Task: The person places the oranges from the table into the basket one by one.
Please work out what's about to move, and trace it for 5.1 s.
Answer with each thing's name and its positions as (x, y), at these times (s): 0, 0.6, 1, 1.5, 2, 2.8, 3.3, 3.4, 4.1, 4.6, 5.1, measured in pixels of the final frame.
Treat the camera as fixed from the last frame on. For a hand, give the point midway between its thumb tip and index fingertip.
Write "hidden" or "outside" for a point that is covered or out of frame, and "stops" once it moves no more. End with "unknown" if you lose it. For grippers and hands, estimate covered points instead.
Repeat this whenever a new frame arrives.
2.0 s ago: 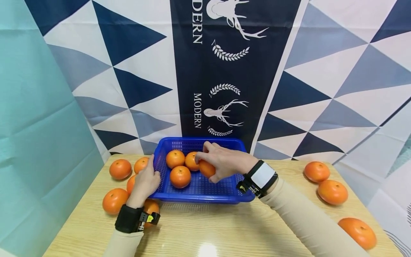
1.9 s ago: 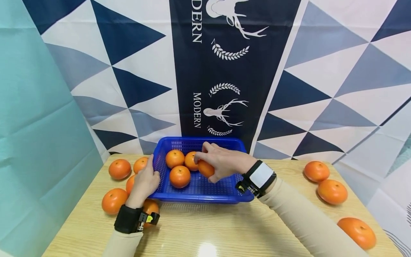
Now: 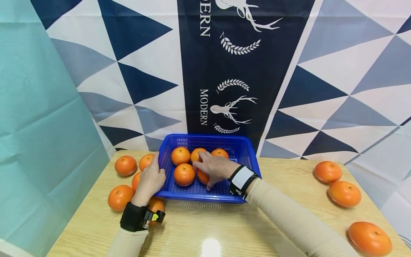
right hand: (208, 181) (211, 174) (215, 168) (228, 165) (251, 162) (272, 157) (297, 150) (300, 152) (317, 161) (322, 166) (323, 169)

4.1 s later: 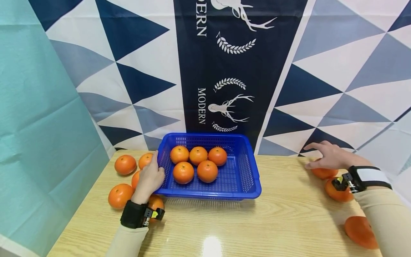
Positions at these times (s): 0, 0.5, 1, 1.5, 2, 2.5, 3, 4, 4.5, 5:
orange: (324, 169) (324, 169) (322, 169) (322, 168) (321, 169) (319, 165) (315, 155) (305, 148) (289, 148) (268, 155)
right hand: (314, 158) (319, 163) (319, 166) (321, 171) (321, 171) (318, 167) (316, 157) (304, 150) (289, 152) (269, 159)

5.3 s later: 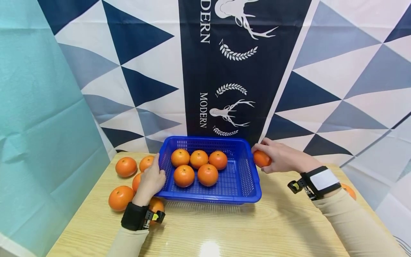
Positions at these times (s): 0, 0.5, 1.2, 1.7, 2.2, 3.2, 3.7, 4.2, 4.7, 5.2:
orange: (263, 158) (245, 158) (229, 164) (224, 169) (225, 172) (227, 175) stops
right hand: (263, 163) (246, 163) (230, 167) (226, 171) (227, 175) (229, 178) (226, 170) (232, 171) (241, 169) (265, 166)

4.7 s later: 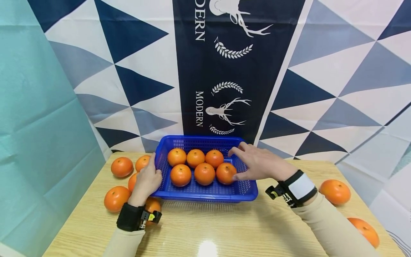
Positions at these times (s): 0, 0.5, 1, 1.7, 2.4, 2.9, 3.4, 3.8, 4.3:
right hand: (238, 168) (261, 164) (299, 171) (329, 177) (326, 182) (326, 186) (331, 193) (332, 194) unknown

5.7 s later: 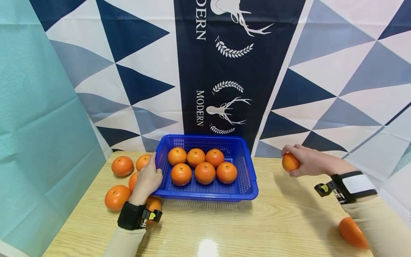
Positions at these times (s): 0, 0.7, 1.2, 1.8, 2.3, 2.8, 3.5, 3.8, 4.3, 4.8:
orange: (292, 162) (255, 153) (242, 154) (235, 147) (230, 146) (228, 150) (228, 153) (229, 154) (229, 156) (231, 156)
right hand: (293, 167) (257, 158) (245, 159) (237, 152) (233, 149) (231, 154) (231, 158) (233, 159) (232, 160) (233, 157)

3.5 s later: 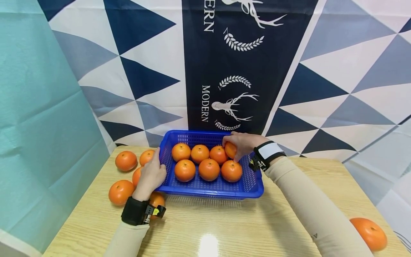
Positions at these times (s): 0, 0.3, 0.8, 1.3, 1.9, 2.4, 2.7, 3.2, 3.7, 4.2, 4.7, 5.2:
orange: (231, 171) (232, 172) (232, 175) (232, 175) (230, 181) stops
orange: (232, 150) (234, 151) (234, 154) (236, 154) (235, 161) (234, 165) stops
right hand: (236, 155) (237, 157) (236, 158) (238, 154) (237, 162) (237, 166) (238, 164) (250, 158) (273, 166) (295, 178) (333, 203) (348, 216)

